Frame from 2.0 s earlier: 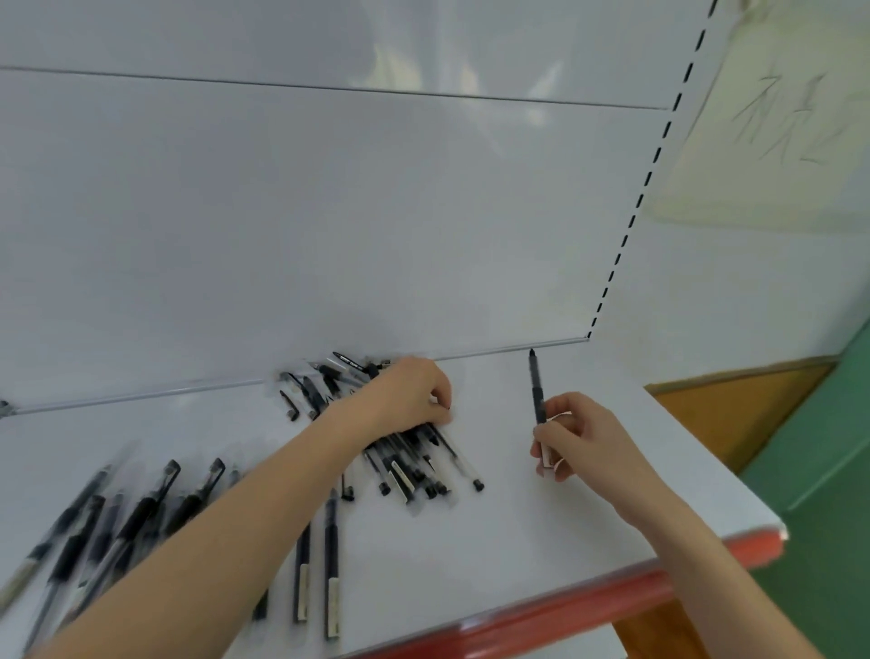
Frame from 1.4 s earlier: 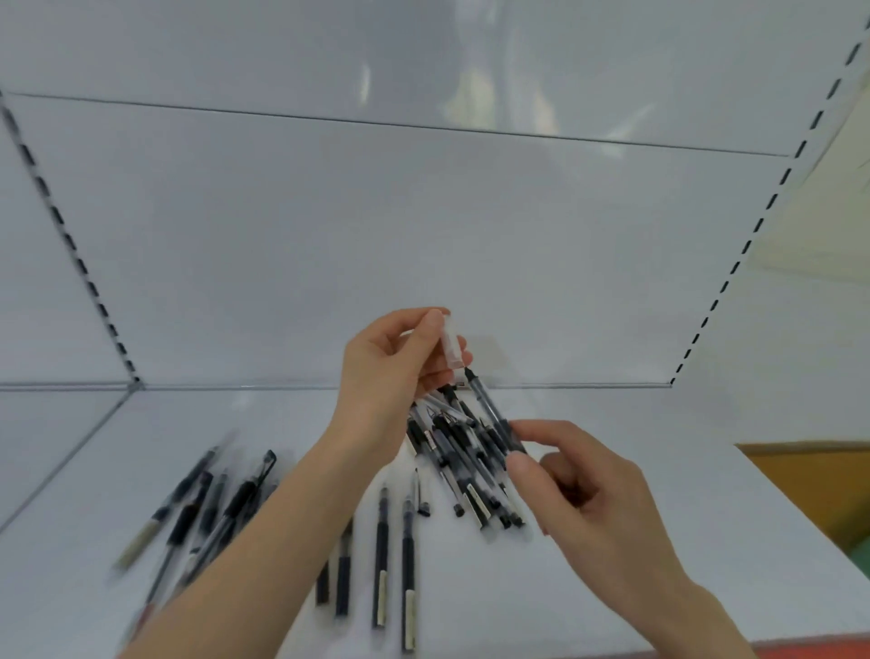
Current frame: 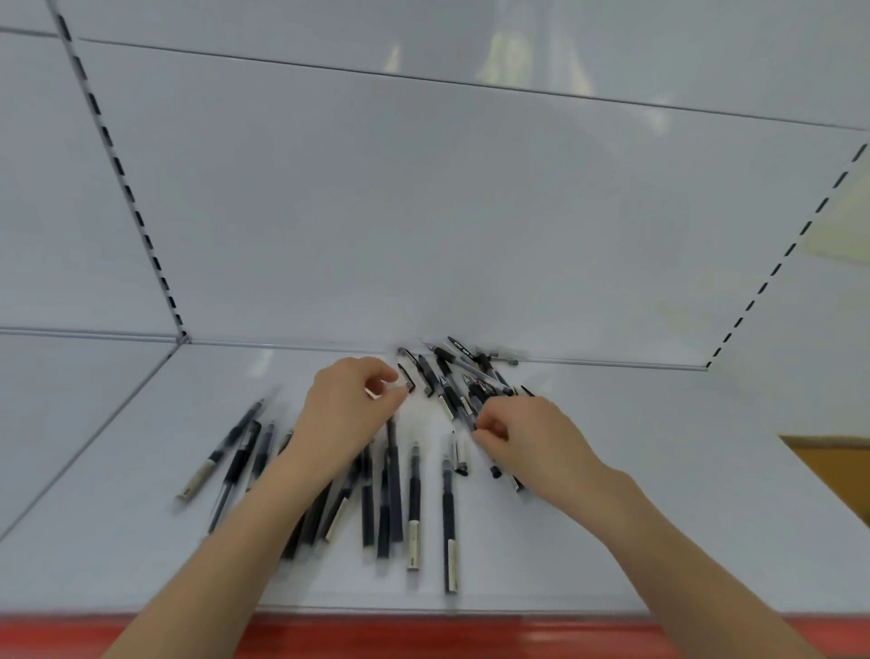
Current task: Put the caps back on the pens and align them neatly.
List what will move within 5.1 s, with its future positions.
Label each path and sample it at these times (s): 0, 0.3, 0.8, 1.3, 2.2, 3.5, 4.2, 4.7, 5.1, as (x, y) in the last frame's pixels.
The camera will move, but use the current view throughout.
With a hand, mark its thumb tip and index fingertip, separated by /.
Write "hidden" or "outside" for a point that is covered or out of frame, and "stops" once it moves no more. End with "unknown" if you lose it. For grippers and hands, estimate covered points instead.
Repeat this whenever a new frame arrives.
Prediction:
clear pen with black grip: hidden (466, 415) (538, 406) (547, 428) (471, 423) (346, 494) stops
pen cap with black clip: hidden hidden hidden (435, 362) (434, 381) hidden hidden hidden hidden
black grip pen with red label: hidden hidden hidden hidden hidden (504, 393) (505, 407) (462, 407) (470, 413)
pen cap with black clip: hidden hidden hidden hidden hidden (402, 378) (408, 339) (415, 340) (437, 352)
left hand: (400, 380)/(398, 372) (395, 392)/(389, 378) (486, 468)/(475, 427) (437, 363)/(442, 381) (429, 361)/(446, 348) (387, 372)/(386, 362) (400, 319)/(409, 330) (394, 319)/(407, 314) (428, 341)/(431, 329)
right hand: (480, 420)/(479, 426) (480, 434)/(489, 443) (530, 440)/(525, 435) (544, 419)/(538, 433) (475, 441)/(483, 475) (494, 378)/(493, 387) (511, 410)/(504, 424) (472, 428)/(466, 440) (473, 419)/(473, 449)

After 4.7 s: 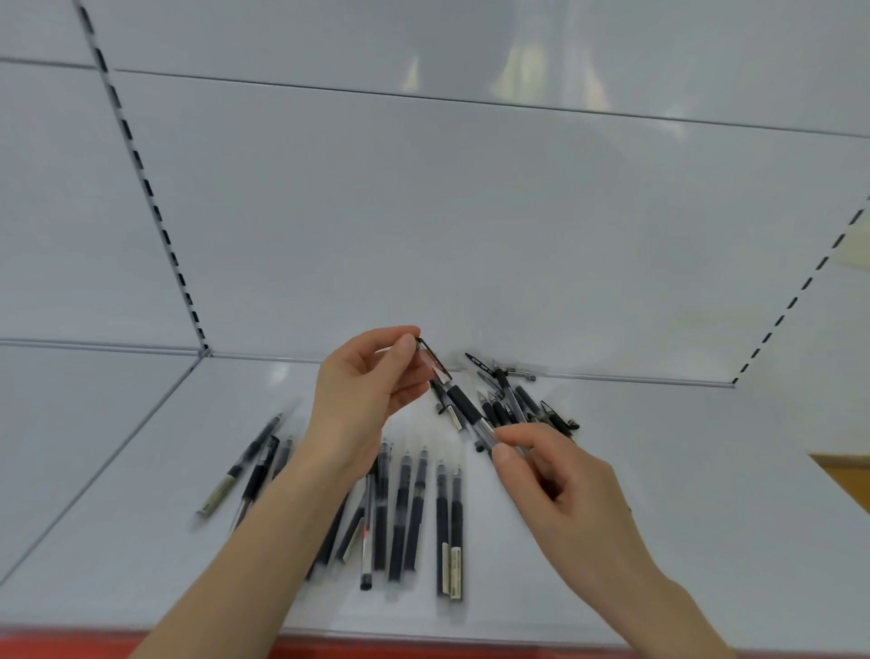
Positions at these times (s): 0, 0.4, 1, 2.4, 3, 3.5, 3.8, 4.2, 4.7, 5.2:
black grip pen with red label: (481, 429) (490, 437) (388, 497) (389, 515) stops
pen cap with black clip: (432, 359) (455, 371) hidden (408, 431) (408, 431) (408, 431) (408, 431) hidden hidden hidden
dark gel pen with white label: hidden hidden hidden (544, 467) (501, 396) (486, 399) (477, 432) (474, 431) (416, 504) hidden
clear pen cap: hidden hidden hidden hidden (418, 359) (427, 373) (427, 381) (444, 391) hidden hidden
left hand: (411, 337)/(424, 332) (445, 360)/(449, 348) (400, 383)/(415, 378) (395, 365)/(395, 364) (423, 353)/(432, 329) (423, 364)/(442, 350) (417, 364)/(425, 356) (440, 364)/(446, 353) (420, 388)/(421, 381) (418, 397)/(410, 391)
right hand: (491, 450)/(485, 463) (491, 440)/(492, 472) (524, 427)/(527, 445) (536, 446)/(541, 459) (506, 406)/(509, 427) (491, 411)/(497, 437) (484, 434)/(492, 464) (470, 429)/(484, 467) (536, 417)/(540, 436) (510, 470)/(531, 486)

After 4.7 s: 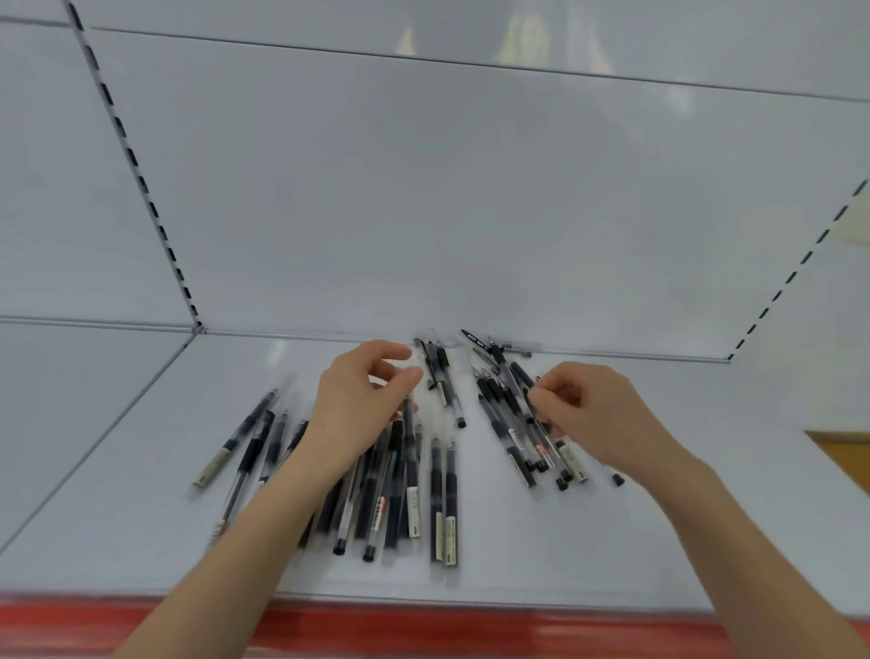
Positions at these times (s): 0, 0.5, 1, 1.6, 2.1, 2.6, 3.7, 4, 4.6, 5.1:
dark gel pen with white label: hidden (498, 439) (559, 404) (547, 365) (488, 391) (477, 389) hidden hidden hidden hidden
clear pen cap: hidden hidden hidden (480, 319) (422, 333) (438, 336) hidden hidden hidden hidden
clear pen with black grip: hidden hidden hidden hidden hidden hidden (504, 349) (532, 364) (529, 372) (500, 382)
left hand: (415, 362)/(416, 355) (413, 372)/(405, 366) (472, 347)/(453, 357) (473, 312)/(484, 318) (437, 322)/(453, 307) (439, 321)/(436, 303) (417, 353)/(402, 363) (439, 374)/(420, 378) (413, 334)/(421, 329) (424, 332)/(428, 314)
right hand: (531, 391)/(535, 409) (504, 443)/(525, 459) (557, 424)/(563, 427) (556, 386)/(557, 396) (506, 411)/(503, 414) (475, 396)/(480, 429) (508, 377)/(505, 392) (540, 396)/(536, 378) (548, 374)/(549, 391) (518, 391)/(516, 409)

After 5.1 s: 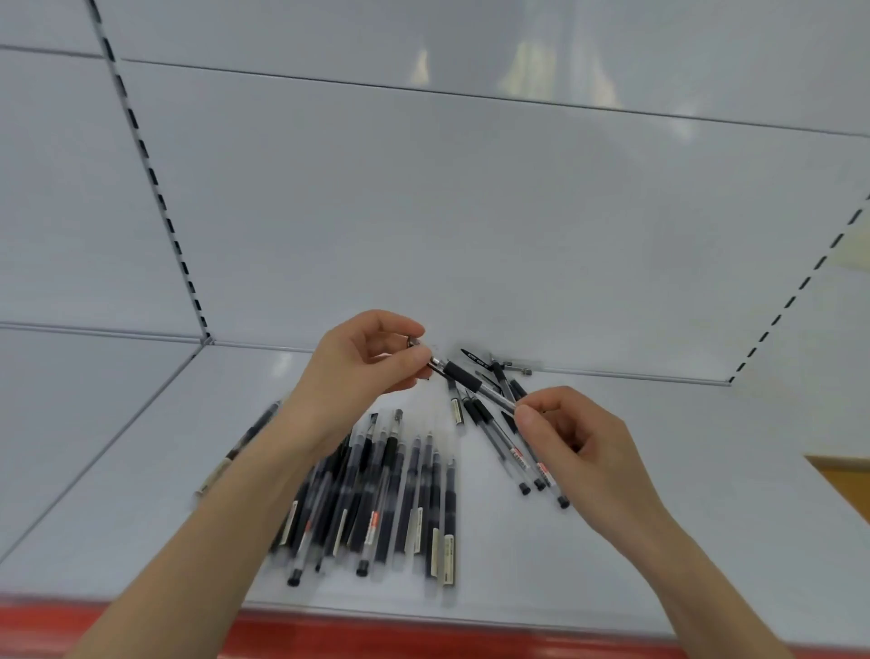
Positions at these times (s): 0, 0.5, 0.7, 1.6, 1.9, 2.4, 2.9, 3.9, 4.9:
clear pen with black grip: (498, 399) (466, 409) (421, 448) (413, 483) stops
pen cap with black clip: (423, 353) (427, 352) (385, 375) (420, 414) stops
dark gel pen with white label: (454, 399) (454, 399) (454, 399) (438, 394) (508, 347) (600, 398) (553, 368) (464, 397) hidden
clear pen cap: hidden hidden hidden hidden hidden hidden (459, 335) (443, 352) hidden
left hand: (424, 349)/(428, 332) (420, 332)/(430, 319) (382, 352)/(390, 341) (390, 382)/(390, 383) (414, 369)/(418, 370) (465, 366)/(462, 369) (450, 324)/(471, 326) (454, 348)/(461, 328) (411, 354)/(399, 353)
right hand: (514, 409)/(512, 427) (466, 429)/(470, 458) (474, 396)/(472, 427) (466, 411)/(474, 407) (515, 384)/(510, 378) (575, 424)/(580, 419) (554, 397)/(546, 404) (479, 415)/(476, 444) (513, 408)/(511, 406)

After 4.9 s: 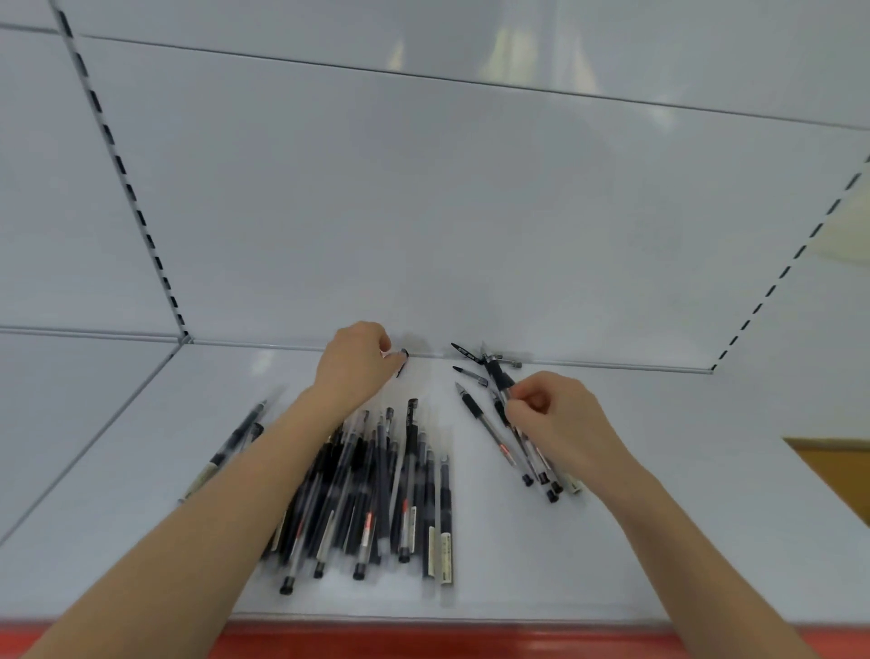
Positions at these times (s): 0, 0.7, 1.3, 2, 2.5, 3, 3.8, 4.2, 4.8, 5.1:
black grip pen with red label: (517, 408) (502, 394) (480, 405) (403, 469) (414, 484) (414, 484) (414, 484) (414, 484) hidden hidden
pen cap with black clip: (401, 361) (426, 310) (451, 334) (395, 396) hidden hidden hidden hidden hidden hidden
clear pen with black grip: hidden hidden hidden (496, 435) (551, 413) (580, 426) (520, 402) (518, 408) (420, 495) (453, 489)
pen cap with black clip: (470, 375) (470, 375) (470, 375) (470, 375) (470, 375) (490, 373) (469, 320) (485, 343) hidden hidden
left hand: (401, 349)/(389, 348) (432, 294)/(428, 285) (444, 302)/(446, 304) (400, 365)/(404, 374) (446, 363)/(448, 357) (480, 375)/(480, 373) (454, 309)/(456, 296) (470, 326)/(476, 323) (418, 380)/(424, 378) (425, 381)/(418, 378)
right hand: (507, 402)/(504, 400) (491, 393)/(490, 400) (467, 391)/(453, 401) (495, 419)/(506, 424) (546, 412)/(544, 414) (568, 433)/(573, 434) (503, 405)/(499, 410) (501, 405)/(504, 425) (502, 425)/(514, 427) (515, 427)/(523, 440)

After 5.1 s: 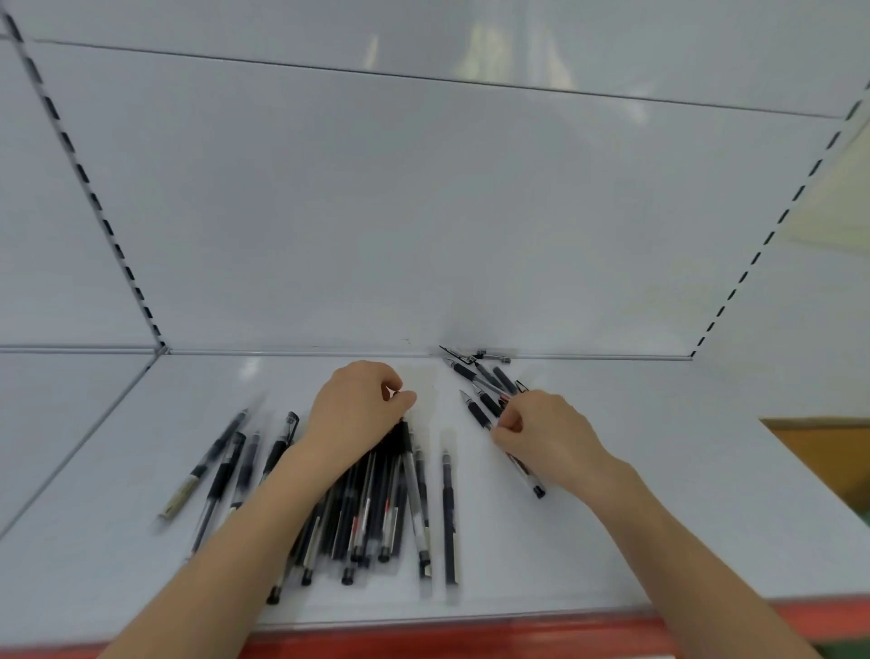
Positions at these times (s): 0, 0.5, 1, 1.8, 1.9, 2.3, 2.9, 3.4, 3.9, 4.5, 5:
clear pen with black grip: hidden (499, 443) (619, 426) (567, 370) (556, 374) (524, 395) (566, 397) (604, 427) (637, 433) (556, 412) (505, 420)
clear pen cap: hidden hidden hidden (483, 323) (474, 324) (453, 327) (450, 374) (465, 399) hidden hidden hidden
pen cap with black clip: hidden hidden hidden (535, 385) (535, 385) (535, 385) (535, 385) (535, 385) (553, 388) (506, 319) (468, 347)
left hand: (408, 381)/(402, 379) (435, 381)/(420, 373) (536, 361)/(527, 353) (488, 316)/(515, 300) (479, 316)/(506, 300) (444, 312)/(445, 302) (454, 352)/(441, 351) (477, 388)/(472, 383) (553, 392)/(550, 382) (493, 294)/(501, 288) (461, 329)/(462, 320)
right hand: (500, 422)/(508, 435) (502, 438)/(514, 450) (613, 429)/(613, 429) (568, 376)/(570, 388) (550, 377)/(556, 389) (525, 400)/(528, 422) (568, 402)/(569, 430) (604, 429)/(604, 450) (635, 437)/(634, 456) (554, 412)/(552, 446) (500, 418)/(501, 453)

